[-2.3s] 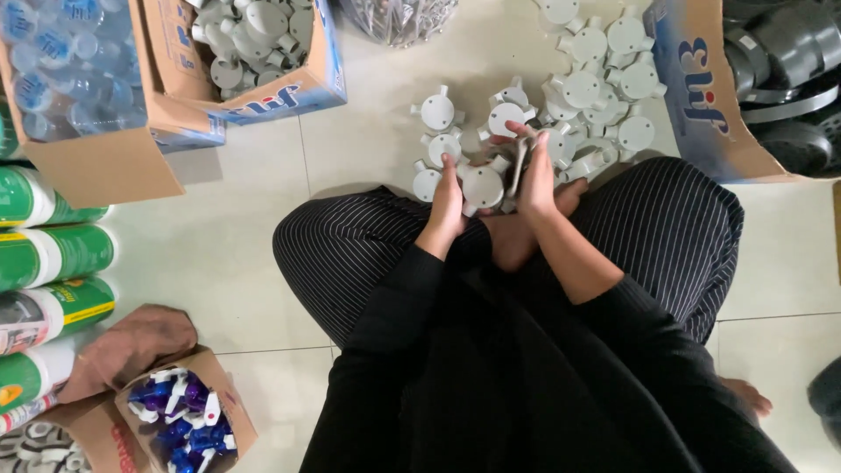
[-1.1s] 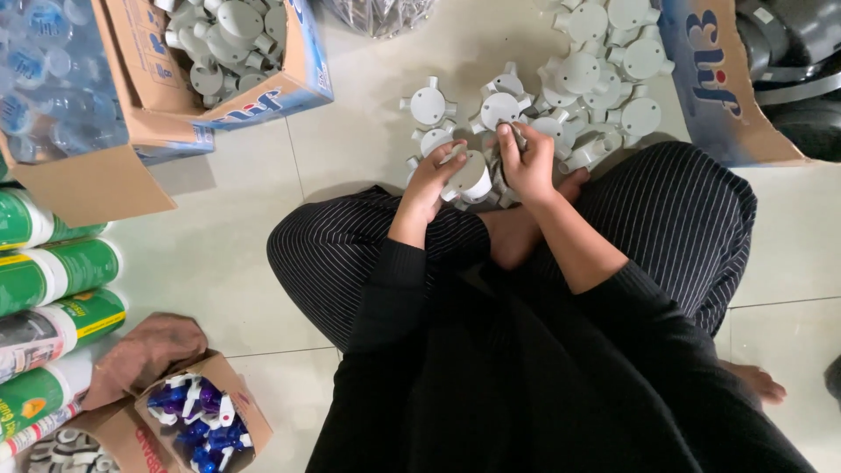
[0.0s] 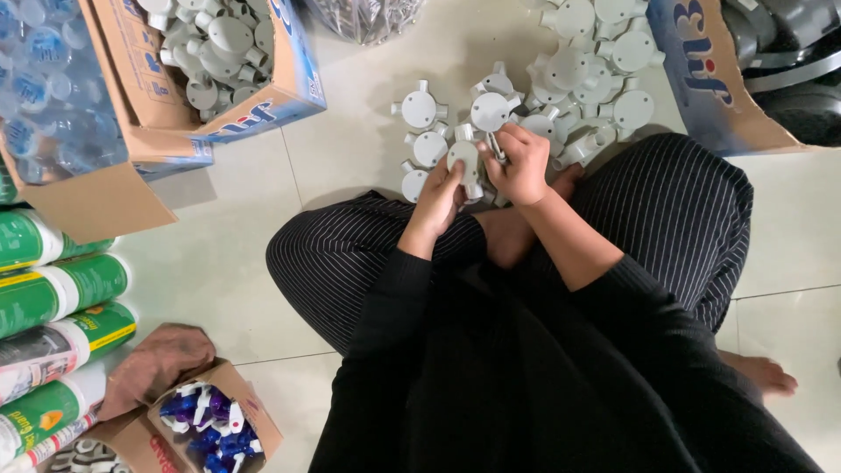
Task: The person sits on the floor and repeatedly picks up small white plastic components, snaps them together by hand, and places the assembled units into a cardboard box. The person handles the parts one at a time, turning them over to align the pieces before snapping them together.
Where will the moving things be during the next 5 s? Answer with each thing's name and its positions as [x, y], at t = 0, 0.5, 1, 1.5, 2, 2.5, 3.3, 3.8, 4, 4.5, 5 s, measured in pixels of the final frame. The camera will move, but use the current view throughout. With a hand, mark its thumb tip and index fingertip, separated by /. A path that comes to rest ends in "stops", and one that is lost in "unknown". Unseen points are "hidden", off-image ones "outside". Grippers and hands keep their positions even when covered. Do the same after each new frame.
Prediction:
grey wiping cloth: [495, 147] [474, 176] [509, 150] [505, 146] [501, 142] [434, 239] [509, 168] [520, 230] [516, 146] [506, 151] [498, 155]
white round plastic junction box: [463, 163] [468, 192] [464, 170] [466, 187] [452, 168] hidden hidden hidden hidden hidden hidden
white round plastic junction box: outside outside outside outside outside outside outside [515, 20] [503, 50] [487, 114] [471, 176]
left hand: [460, 151]/[467, 139] [450, 155]/[477, 165] [435, 151]/[465, 151] [472, 180]/[472, 170] [465, 188]/[464, 171] [443, 48]/[425, 39] outside [539, 34]/[507, 17] [520, 20]/[501, 16] [448, 163]/[451, 156] [461, 153]/[472, 176]
right hand: [485, 141]/[496, 153] [459, 168]/[473, 160] [504, 99]/[497, 130] [471, 152]/[464, 161] [513, 96]/[498, 133] [418, 235]/[385, 254] [489, 156]/[494, 178] [501, 225]/[507, 251] [518, 147]/[484, 137] [433, 200]/[420, 167] [514, 111]/[489, 123]

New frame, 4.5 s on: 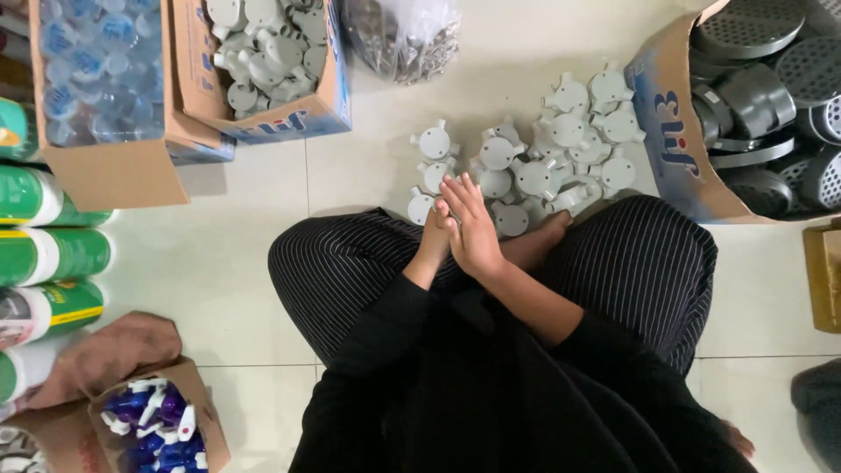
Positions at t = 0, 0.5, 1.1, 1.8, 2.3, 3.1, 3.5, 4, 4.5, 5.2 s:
grey wiping cloth: [519, 180] [509, 187] [517, 162] [500, 172] [478, 189] [508, 164] [485, 181] [485, 194] [485, 182] [472, 185]
white round plastic junction box: [502, 152] [481, 202] [466, 187] [468, 193] [464, 184] [473, 186] [464, 181] [470, 215] [457, 244] hidden
left hand: [463, 188]/[464, 185] [473, 183]/[480, 207] [471, 178]/[473, 183] [474, 183]/[475, 183] [446, 179]/[451, 163] [482, 198]/[467, 174] [462, 183]/[459, 178] [470, 205]/[469, 219] [462, 227]/[457, 242] [428, 224]/[426, 193]
right hand: [448, 215]/[441, 184] [527, 151]/[503, 159] [516, 145]/[498, 153] [486, 157]/[480, 179] [481, 153]/[463, 162] [501, 149]/[489, 171] [482, 176]/[469, 161] [480, 185]/[483, 193] [472, 175]/[478, 175] [460, 176]/[464, 183]

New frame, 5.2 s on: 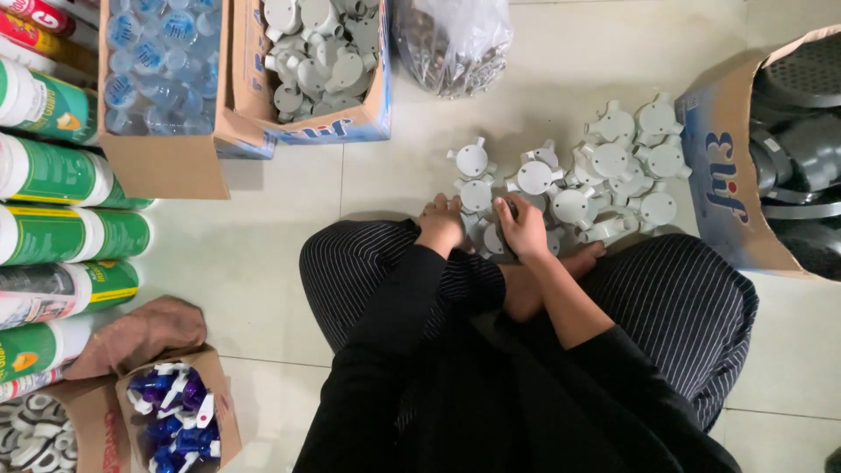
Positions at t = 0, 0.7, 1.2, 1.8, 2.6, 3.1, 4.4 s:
grey wiping cloth: [509, 208] [499, 213] [497, 219] [495, 215] [513, 208] [508, 231] [504, 212]
white round plastic junction box: [459, 226] [489, 219] [489, 221] [488, 223] [493, 225] [486, 232] [505, 207]
left hand: [459, 240]/[459, 209] [507, 203]/[502, 193] [504, 207]/[511, 198] [479, 203]/[489, 196] [489, 199]/[502, 202] [484, 193]/[496, 213] [506, 220]/[500, 210]
right hand: [498, 199]/[500, 205] [497, 222]/[498, 189] [510, 209]/[511, 176] [481, 220]/[495, 203] [513, 201]/[503, 186] [508, 208]/[515, 221] [510, 194]/[516, 186]

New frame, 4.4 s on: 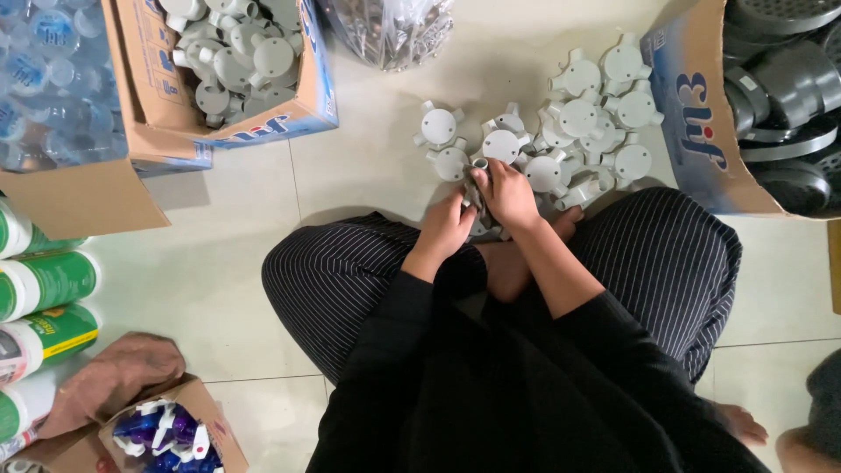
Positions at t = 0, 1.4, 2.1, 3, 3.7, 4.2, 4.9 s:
grey wiping cloth: [474, 192] [474, 231] [481, 193] [486, 213] [523, 164] [507, 149] [471, 182]
white round plastic junction box: [476, 184] [467, 206] [460, 209] [460, 184] [187, 74] stops
white round plastic junction box: [438, 126] [438, 126] [438, 126] [438, 126] [435, 124] [445, 151] [462, 216]
left hand: [478, 203]/[470, 192] [468, 180]/[474, 186] [493, 207]/[484, 193] [463, 218]/[453, 181] [448, 142]/[428, 100] [435, 124]/[446, 135] [454, 191]/[478, 205]
right hand: [478, 173]/[484, 161] [473, 206]/[461, 187] [473, 190]/[483, 194] [476, 182]/[468, 199] [530, 129]/[509, 141] [513, 130]/[526, 121] [464, 187]/[475, 187]

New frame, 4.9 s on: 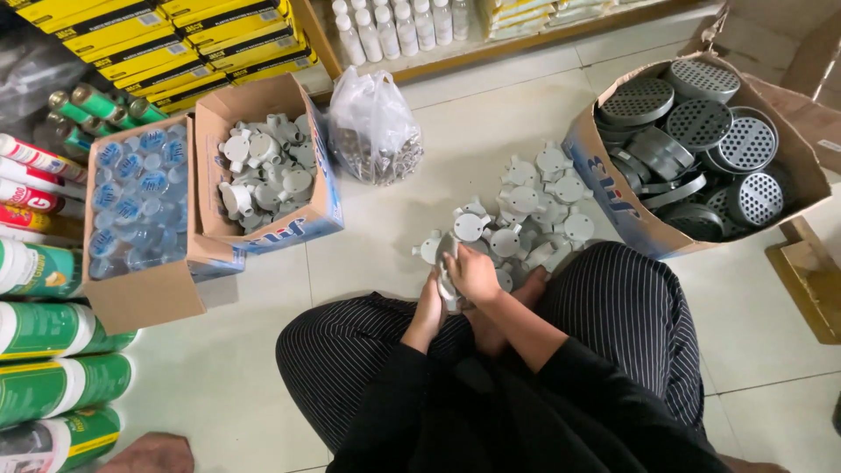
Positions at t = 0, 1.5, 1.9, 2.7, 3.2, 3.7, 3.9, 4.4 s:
grey wiping cloth: [449, 252] [459, 250] [444, 270] [449, 282] [451, 258] [455, 247] [460, 244] [472, 235]
white round plastic junction box: [445, 281] [448, 279] [431, 263] [440, 264] [426, 253] [359, 195] [271, 122] hidden
left hand: [436, 261]/[459, 271] [437, 253]/[450, 275] [426, 240]/[435, 244] [430, 260]/[440, 234] [440, 262]/[427, 243] [341, 196]/[347, 201] [270, 154]/[279, 141] [448, 270]/[442, 240]
right hand: [444, 256]/[454, 257] [448, 252]/[465, 259] [438, 245]/[435, 232] [446, 281]/[442, 240] [451, 238]/[454, 231] [457, 220]/[446, 230] [472, 212]/[472, 224] [484, 202]/[466, 223]

